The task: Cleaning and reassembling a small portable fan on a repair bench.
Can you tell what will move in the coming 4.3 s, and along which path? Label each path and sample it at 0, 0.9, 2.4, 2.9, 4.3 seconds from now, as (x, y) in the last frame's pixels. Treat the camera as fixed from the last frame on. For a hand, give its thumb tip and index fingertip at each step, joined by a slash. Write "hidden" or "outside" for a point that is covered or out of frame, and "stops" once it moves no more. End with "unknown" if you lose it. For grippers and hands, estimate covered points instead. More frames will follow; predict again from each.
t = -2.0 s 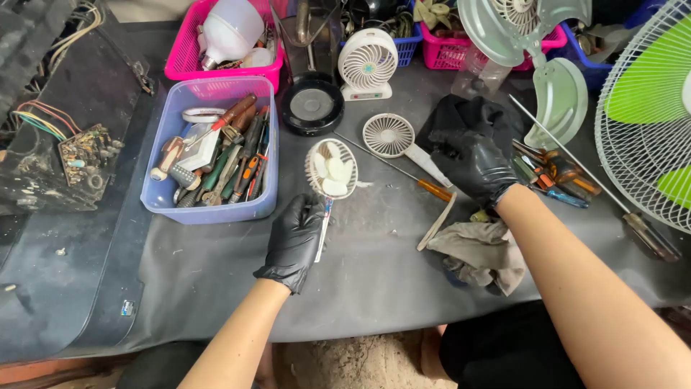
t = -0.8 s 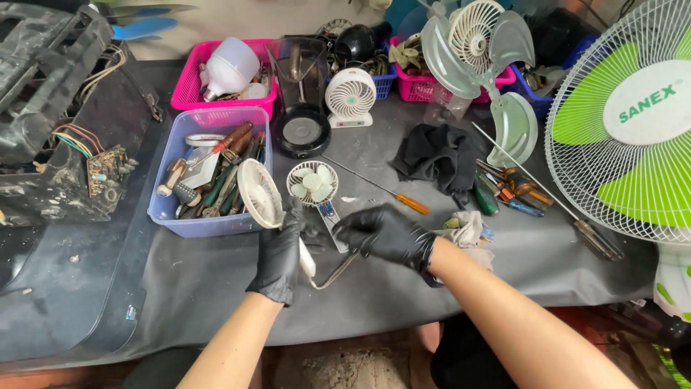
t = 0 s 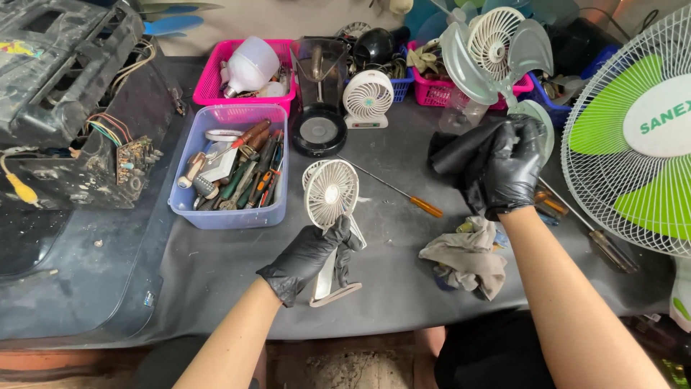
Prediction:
white mini fan grille cover with handle and strap: (330, 203) (334, 202) (316, 194) (305, 195) (312, 190)
black cloth: (466, 160) (468, 184) (465, 175) stops
grey rag with blue and yellow patches: (468, 258) (468, 258) (435, 240) (372, 225) (472, 212)
left hand: (344, 218)/(340, 207) (344, 211)/(346, 220) (339, 206)/(334, 210) (345, 208)/(328, 195) (322, 200)/(334, 208)
right hand: (509, 127)/(508, 131) (501, 120)/(515, 102) (425, 219)/(413, 195) (382, 242)/(374, 194) (583, 121)/(551, 148)

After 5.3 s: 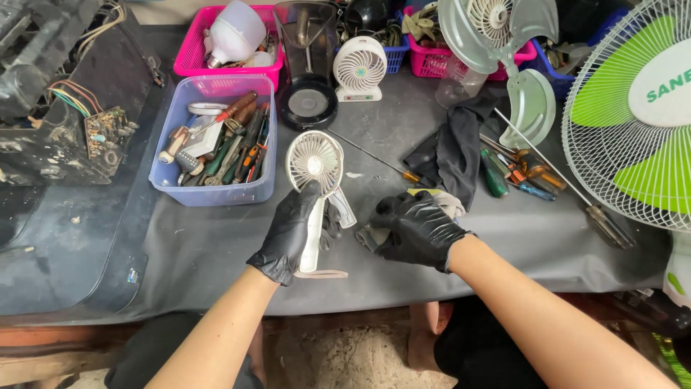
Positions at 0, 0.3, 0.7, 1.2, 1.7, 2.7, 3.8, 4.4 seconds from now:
white mini fan grille cover with handle and strap: (315, 174) (317, 173) (324, 182) (345, 193) (340, 196) (322, 181) (332, 189) (331, 184)
grey rag with blue and yellow patches: (437, 211) (411, 235) (432, 238) (438, 226) (416, 242) (403, 230) (398, 238) (395, 236)
left hand: (331, 181)/(332, 183) (321, 185)/(335, 188) (331, 199)/(344, 199) (358, 212)/(360, 216) (344, 212)/(350, 219) (308, 215)/(313, 217) (314, 227)/(318, 229) (316, 218)/(320, 222)
right hand: (386, 252)/(376, 229) (391, 242)/(382, 215) (401, 182)/(395, 185) (348, 193)/(350, 191) (344, 171)/(347, 167) (350, 169)/(354, 162) (351, 181)/(351, 168) (344, 169)/(338, 173)

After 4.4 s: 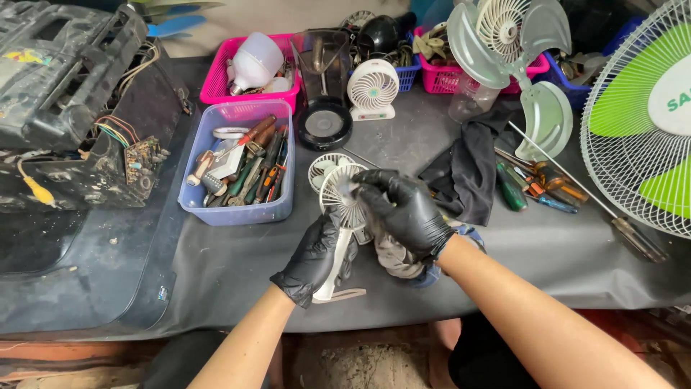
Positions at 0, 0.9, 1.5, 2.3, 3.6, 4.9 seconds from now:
white mini fan grille cover with handle and strap: (344, 204) (342, 194) (325, 200) (319, 188) (328, 184) (333, 193)
right hand: (355, 194)/(349, 198) (351, 210)/(342, 206) (345, 199)/(335, 188) (346, 213)/(349, 209) (341, 220)/(331, 220) (350, 220)/(348, 206)

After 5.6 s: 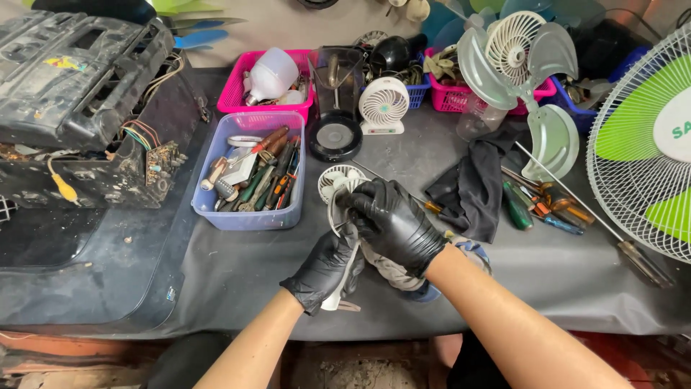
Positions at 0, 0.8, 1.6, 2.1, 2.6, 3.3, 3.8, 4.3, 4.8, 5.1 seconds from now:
white mini fan grille cover with handle and strap: (341, 212) (346, 208) (344, 209) (346, 211) (358, 218) (362, 205) (350, 192) (344, 211) (340, 201) (341, 205)
grey rag with blue and yellow patches: (405, 274) (403, 275) (401, 270) (403, 269) (424, 258) (412, 274) (396, 266) (396, 258) (394, 261) (402, 261)
left hand: (353, 220)/(355, 239) (361, 227)/(349, 241) (369, 232)/(349, 219) (380, 240)/(356, 208) (374, 246)/(353, 200) (360, 249)/(363, 240) (348, 235)/(349, 232) (351, 241)/(348, 235) (344, 232)/(339, 215) (345, 229)/(341, 216)
right hand: (354, 215)/(353, 199) (341, 220)/(336, 211) (362, 225)/(356, 216) (362, 217)/(359, 208) (411, 189)/(403, 191) (339, 233)/(339, 225) (341, 220)/(348, 215) (339, 208)/(348, 202) (343, 212)/(352, 207) (354, 203)/(363, 197)

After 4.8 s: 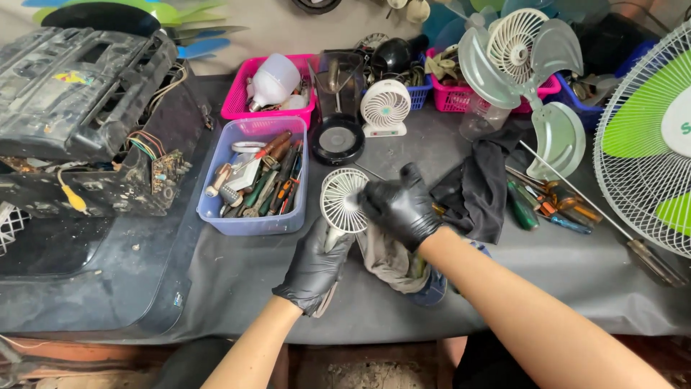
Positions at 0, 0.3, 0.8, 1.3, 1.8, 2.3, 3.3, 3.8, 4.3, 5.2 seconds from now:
white mini fan grille cover with handle and strap: (344, 205) (345, 209) (338, 207) (342, 205) (348, 218) (349, 223) (344, 210) (347, 201) (343, 201) (355, 215)
left hand: (349, 236)/(344, 219) (350, 233)/(345, 220) (349, 234)/(344, 219) (350, 238)/(347, 225) (357, 245)/(358, 234) (360, 257)/(357, 249) (358, 237)/(352, 225) (355, 239)/(351, 220) (354, 235)/(348, 214) (362, 247)/(353, 224)
right hand: (348, 217)/(357, 211) (358, 207)/(367, 201) (356, 213)/(364, 209) (358, 217)/(366, 212) (361, 203)/(368, 198) (356, 208)/(363, 203) (363, 191)/(369, 189) (379, 188)/(362, 201) (375, 204)/(371, 205) (374, 188)/(378, 186)

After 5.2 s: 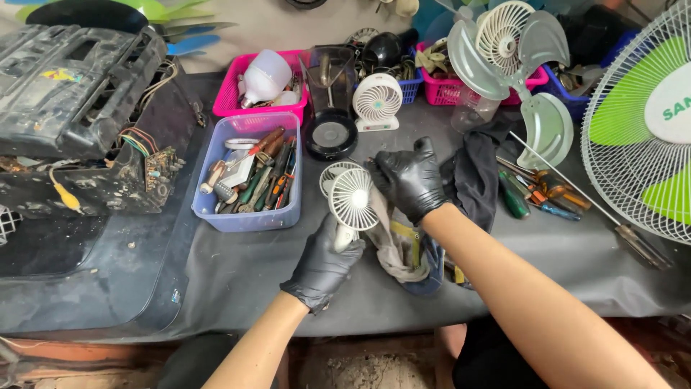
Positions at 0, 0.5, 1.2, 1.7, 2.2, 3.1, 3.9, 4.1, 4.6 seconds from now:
white mini fan grille cover with handle and strap: (354, 204) (345, 205) (341, 197) (343, 199) (348, 193) (338, 184) (290, 201) (289, 194) (346, 260)
grey rag with blue and yellow patches: (410, 249) (398, 261) (401, 262) (399, 249) (405, 267) (410, 244) (445, 250) (410, 264) (438, 262)
left hand: (361, 235)/(352, 214) (364, 238)/(355, 220) (356, 227)/(347, 204) (363, 233)/(347, 200) (361, 235)/(351, 216) (342, 212)/(340, 196) (299, 192)/(327, 188) (295, 193)/(331, 183) (318, 212)/(334, 212)
right hand: (372, 178)/(376, 175) (369, 181)/(373, 171) (386, 153)/(368, 171) (364, 167)/(356, 184) (348, 204)/(353, 203) (400, 167)/(394, 176) (338, 229)/(328, 216) (350, 222)/(343, 212) (398, 223)/(383, 230)

